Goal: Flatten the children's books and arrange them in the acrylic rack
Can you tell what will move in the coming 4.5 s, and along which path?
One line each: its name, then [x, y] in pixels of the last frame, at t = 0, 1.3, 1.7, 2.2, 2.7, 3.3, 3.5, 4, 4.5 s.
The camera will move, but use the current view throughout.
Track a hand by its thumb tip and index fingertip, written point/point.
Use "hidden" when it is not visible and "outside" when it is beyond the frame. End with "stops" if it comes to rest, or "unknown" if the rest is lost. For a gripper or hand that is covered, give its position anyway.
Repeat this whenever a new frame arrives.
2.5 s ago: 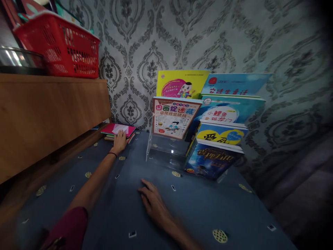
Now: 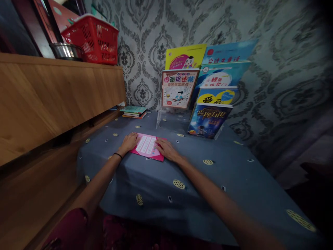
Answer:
left hand: [140, 138]/[139, 137] [139, 138]/[141, 136] [144, 140]/[145, 138] [159, 161]/[165, 156] [159, 162]/[165, 159] [132, 147]/[133, 148] [126, 150]/[128, 147] stops
right hand: [156, 146]/[153, 142] [145, 148]/[144, 141] [163, 144]/[158, 139] [163, 144]/[159, 140] [163, 145]/[159, 141] [150, 143]/[142, 140] [134, 145]/[125, 141] [129, 146]/[120, 143] [131, 141]/[126, 140]

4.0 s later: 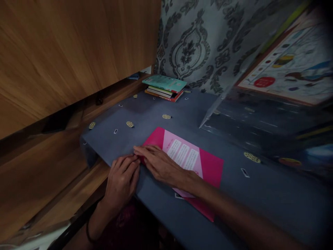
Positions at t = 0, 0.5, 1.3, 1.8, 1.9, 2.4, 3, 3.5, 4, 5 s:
pink picture puzzle book: [178, 163] [178, 163] [178, 163] [178, 163] [178, 163] [178, 163] [178, 163] [178, 163] [178, 163] [205, 155]
left hand: [138, 167]/[143, 163] [138, 165]/[143, 162] [146, 154]/[148, 149] [161, 136]/[165, 132] [161, 136]/[166, 133] [167, 138]/[170, 134] [198, 157]/[200, 149] [223, 171]/[226, 163] [215, 215]/[226, 201] [213, 151]/[196, 160]
right hand: [144, 159]/[130, 150] [150, 149]/[141, 142] [184, 147]/[176, 137] [219, 175]/[209, 162] [219, 175]/[208, 161] [220, 175]/[208, 161] [231, 173]/[217, 158] [258, 167]/[244, 153] [242, 171]/[224, 158] [273, 184]/[237, 157]

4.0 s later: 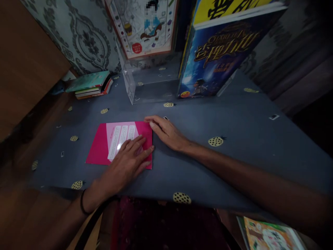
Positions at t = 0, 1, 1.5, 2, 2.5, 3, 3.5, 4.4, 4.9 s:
pink picture puzzle book: [121, 142] [121, 128] [129, 114] [136, 114] [136, 59] outside outside [139, 2] [141, 3]
left hand: [149, 161]/[154, 147] [97, 128]/[102, 139] [67, 74]/[92, 99] [108, 109]/[115, 113] [108, 58]/[108, 71] outside outside [109, 9]/[111, 11] [110, 12]/[113, 17]
right hand: [150, 123]/[142, 120] [150, 122]/[142, 116] [153, 118]/[147, 115] [156, 111]/[151, 114] [154, 38]/[164, 50] outside outside outside outside

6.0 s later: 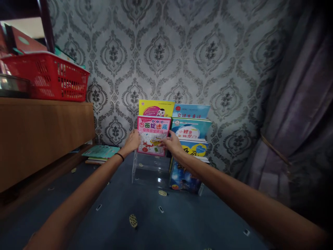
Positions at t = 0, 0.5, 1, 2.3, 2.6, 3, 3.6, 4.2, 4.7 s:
left hand: [139, 136]/[139, 134] [139, 137]/[139, 135] [139, 137]/[139, 135] [139, 134]/[142, 127] [140, 130]/[140, 126] [139, 133]/[140, 128] [138, 136]/[140, 132] [136, 139]/[138, 134] [124, 159]/[127, 156]
right hand: [161, 140]/[164, 131] [161, 140]/[164, 132] [162, 142]/[163, 134] [158, 146]/[157, 134] [158, 146]/[156, 136] [158, 147]/[155, 137] [159, 150]/[155, 140] [160, 153]/[156, 143] [153, 179]/[147, 170]

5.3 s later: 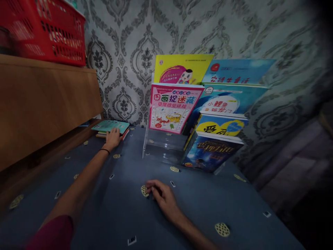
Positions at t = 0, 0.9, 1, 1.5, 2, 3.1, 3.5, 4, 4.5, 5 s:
teal storybook with illustrated front cover: [111, 126] [107, 143] [106, 153] [125, 206] [123, 207] [125, 203] stops
left hand: [121, 136]/[121, 132] [109, 158]/[113, 154] [111, 168]/[114, 164] [152, 244]/[154, 224] [116, 176]/[119, 167] [107, 167]/[112, 167] [105, 164]/[111, 167] [106, 168]/[111, 168] [109, 175]/[114, 173] [126, 185]/[132, 179]
right hand: [150, 186]/[145, 185] [150, 187]/[144, 188] [150, 187]/[145, 187] [151, 191]/[144, 185] [146, 196]/[140, 185] [92, 206]/[86, 200] [98, 192]/[97, 181] [102, 191]/[100, 178] [140, 197]/[134, 183] [156, 192]/[147, 181]

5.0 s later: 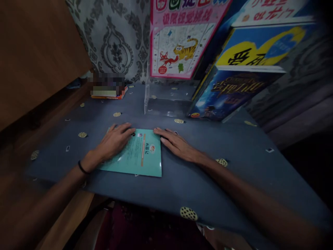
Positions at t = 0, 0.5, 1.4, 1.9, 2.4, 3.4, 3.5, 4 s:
teal storybook with illustrated front cover: [132, 151] [132, 151] [132, 151] [132, 141] [144, 129] [147, 155] stops
left hand: [130, 136]/[135, 132] [156, 168]/[163, 162] [133, 175]/[137, 155] [125, 158]/[128, 155] [128, 124]/[121, 136] [125, 146]/[127, 142] stops
right hand: [160, 139]/[150, 132] [162, 139]/[152, 132] [159, 145]/[151, 136] [159, 143]/[151, 138] [166, 137]/[162, 123] [146, 142]/[141, 140] [130, 146]/[124, 139] [115, 146]/[111, 137]

